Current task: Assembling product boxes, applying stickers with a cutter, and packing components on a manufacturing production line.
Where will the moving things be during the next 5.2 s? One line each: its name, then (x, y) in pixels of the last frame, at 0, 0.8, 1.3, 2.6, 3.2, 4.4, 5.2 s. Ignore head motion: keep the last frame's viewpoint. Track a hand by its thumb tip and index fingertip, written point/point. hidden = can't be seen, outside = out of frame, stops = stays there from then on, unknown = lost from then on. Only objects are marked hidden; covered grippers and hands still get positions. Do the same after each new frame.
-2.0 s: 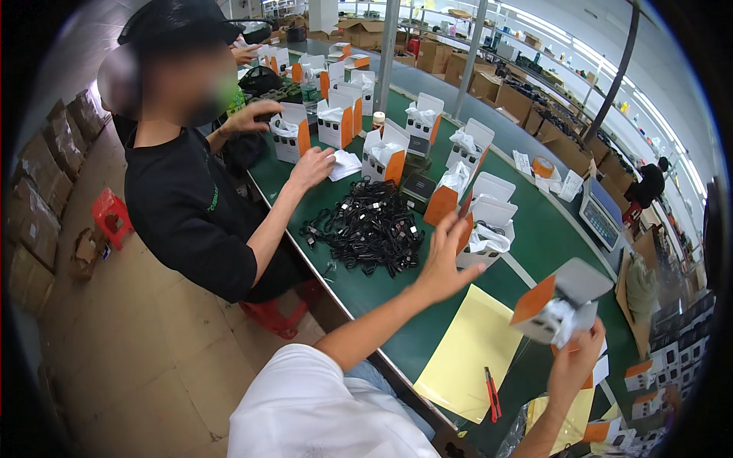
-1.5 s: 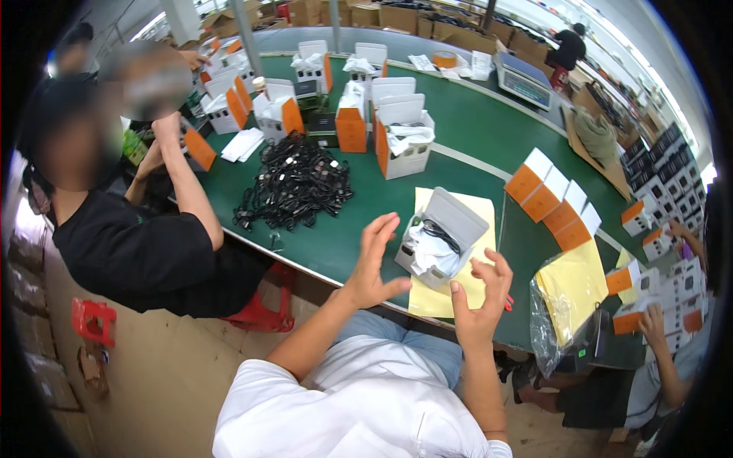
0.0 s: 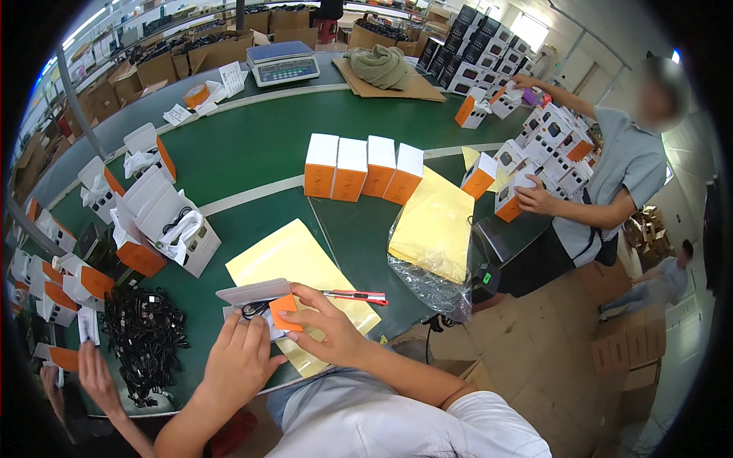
white and orange product box: (263, 311) (257, 318) (264, 330) (287, 312) (278, 309) (354, 222) (354, 222)
white and orange product box: (180, 232) (180, 232) (180, 232) (180, 232) (180, 232) (260, 327) (260, 323)
left hand: (280, 363)/(266, 325) (246, 320)/(239, 289) (264, 349)/(262, 324) (276, 350)/(271, 334) (277, 347)/(268, 339) (254, 358)/(199, 324) (276, 353)/(275, 340)
right hand: (295, 336)/(283, 316) (291, 324)/(270, 282) (279, 344)/(265, 326) (305, 328)/(283, 316) (298, 331)/(275, 313) (290, 345)/(274, 296) (293, 345)/(281, 314)

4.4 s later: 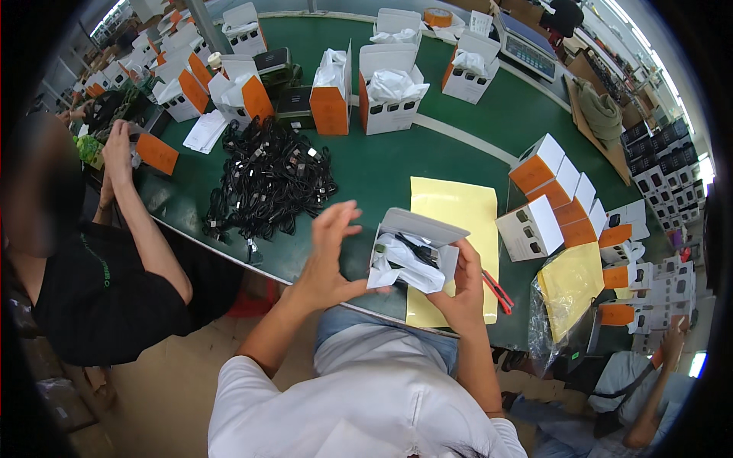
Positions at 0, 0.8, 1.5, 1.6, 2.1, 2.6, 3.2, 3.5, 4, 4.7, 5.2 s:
white and orange product box: (412, 254) (419, 251) (412, 258) (418, 262) (417, 262) (413, 262) (411, 257) (488, 230) (503, 226) stops
white and orange product box: (391, 94) (391, 94) (391, 94) (391, 94) (391, 94) (391, 94) (391, 94) (391, 94) (388, 100) (420, 273) (416, 274)
left hand: (382, 275)/(363, 210) (410, 286)/(418, 275) (409, 271)/(414, 217) (400, 269)/(413, 238) (397, 288)/(413, 261) (396, 287)/(412, 270) (394, 282)/(407, 253) (396, 181)/(381, 141) (387, 126)/(355, 96) (382, 287)/(399, 269) (417, 309)/(424, 297)
right hand: (419, 287)/(443, 237) (426, 290)/(446, 259) (431, 279)/(449, 235) (430, 282)/(440, 251) (424, 293)/(431, 259) (436, 287)/(427, 266) (420, 288)/(428, 275) (483, 260)/(501, 252) (476, 290)/(495, 275) (425, 303)/(452, 263) (419, 312)/(448, 275)

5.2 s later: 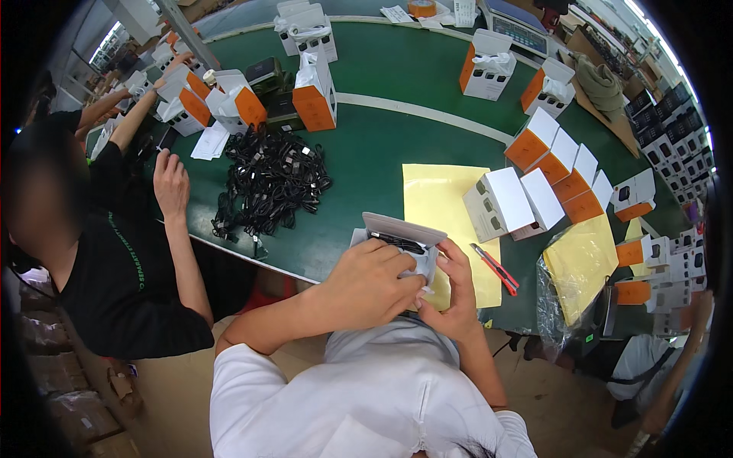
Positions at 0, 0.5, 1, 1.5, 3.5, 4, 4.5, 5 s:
white and orange product box: (397, 252) (398, 247) (403, 250) (399, 258) (467, 192) stops
white and orange product box: (314, 93) (314, 93) (314, 93) (314, 93) (350, 132) (431, 235) (443, 251) (437, 255)
left hand: (410, 291)/(416, 278) (403, 291)/(407, 277) (394, 255)/(397, 202) (385, 273)/(402, 253) (351, 154)/(325, 132) (366, 258)/(367, 234) (408, 260)/(423, 240) (429, 305)/(432, 284)
right hand: (416, 295)/(440, 255) (413, 287)/(421, 263) (422, 272)/(440, 243) (411, 285)/(419, 253) (417, 276)/(430, 245) (411, 272)/(453, 236) (433, 291)/(468, 229) (438, 287)/(451, 260)

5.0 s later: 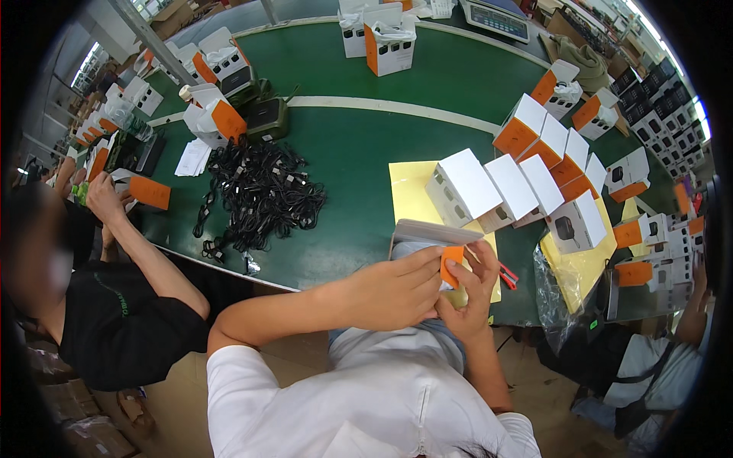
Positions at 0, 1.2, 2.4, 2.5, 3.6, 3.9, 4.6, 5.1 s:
white and orange product box: (463, 189) (463, 189) (463, 189) (463, 189) (463, 189) (463, 189) (463, 202) (387, 163)
white and orange product box: (433, 258) (435, 259) (416, 264) (421, 261) (298, 116) (280, 101) stops
red utility knife: (506, 274) (506, 274) (506, 274) (506, 274) (506, 274) (506, 274) (499, 259) (489, 265)
left hand: (429, 309)/(431, 288) (407, 285)/(428, 275) (391, 294)/(407, 278) (391, 287)/(406, 269) (311, 139)/(271, 103) (297, 117)/(250, 88) (471, 233)/(461, 144) (389, 193)/(386, 122)
right hand: (436, 288)/(448, 261) (451, 296)/(473, 259) (444, 295)/(440, 286) (440, 294)/(434, 283) (452, 308)/(462, 285) (508, 298)/(519, 281) (501, 273)/(507, 268) (494, 276)/(499, 270)

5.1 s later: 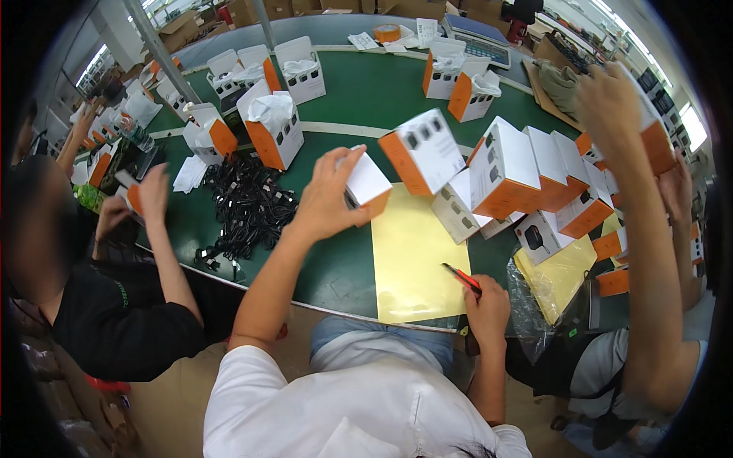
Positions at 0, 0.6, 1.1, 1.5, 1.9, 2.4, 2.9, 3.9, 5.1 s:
white and orange product box: (364, 183) (296, 172) (296, 172) (296, 172) (296, 172) (296, 172) (352, 166) (358, 165) (358, 165)
white and orange product box: (421, 153) (404, 168) (412, 144) (420, 139) stops
red utility knife: (464, 279) (468, 280) (464, 290) (464, 283) (442, 233) (446, 261) (436, 291) (441, 282) (444, 282)
yellow sticker sheet: (419, 252) (419, 252) (419, 252) (419, 252) (390, 271) (387, 265) stops
left hand: (366, 210)/(363, 147) (404, 178)/(373, 138) (412, 162)/(402, 132) (415, 190)/(405, 163) (385, 289)/(383, 237) (368, 252)/(365, 206) (350, 175)/(351, 144) (415, 305)/(427, 251) (422, 304)/(429, 249)
right hand: (469, 290)/(474, 284) (470, 289)/(474, 286) (468, 298)/(471, 289) (464, 290)/(467, 281) (437, 242)/(441, 234) (442, 269)/(444, 265) (436, 297)/(437, 288) (447, 284)/(444, 277) (433, 286)/(447, 282)

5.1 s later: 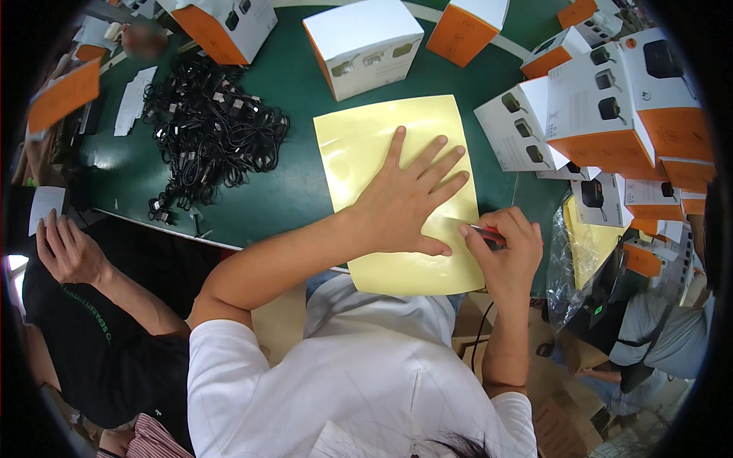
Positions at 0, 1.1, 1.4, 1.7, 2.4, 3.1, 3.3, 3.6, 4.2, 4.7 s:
white and orange product box: (363, 48) (411, 125) (419, 177) (423, 179) (424, 178) (415, 168) (391, 127) (377, 127) stops
red utility knife: (483, 232) (526, 264) (492, 259) (475, 231) (529, 233) (487, 217) (498, 224) (494, 236) (488, 244) (498, 243)
left hand: (448, 251)/(463, 177) (399, 174)/(415, 145) (407, 219)/(421, 198) (413, 242)/(421, 201) (423, 215)/(419, 191) (412, 207)/(420, 186) (386, 157)/(391, 139) (460, 255)/(471, 214) (458, 262)/(474, 203) (457, 263)/(484, 200)
right hand: (467, 232)/(485, 230) (500, 257)/(519, 256) (460, 255)/(483, 252) (445, 229)/(470, 226) (488, 219)/(507, 208) (461, 226)/(473, 183) (504, 238)/(503, 211) (504, 243)/(501, 233) (489, 249)/(489, 241) (479, 240)/(496, 240)

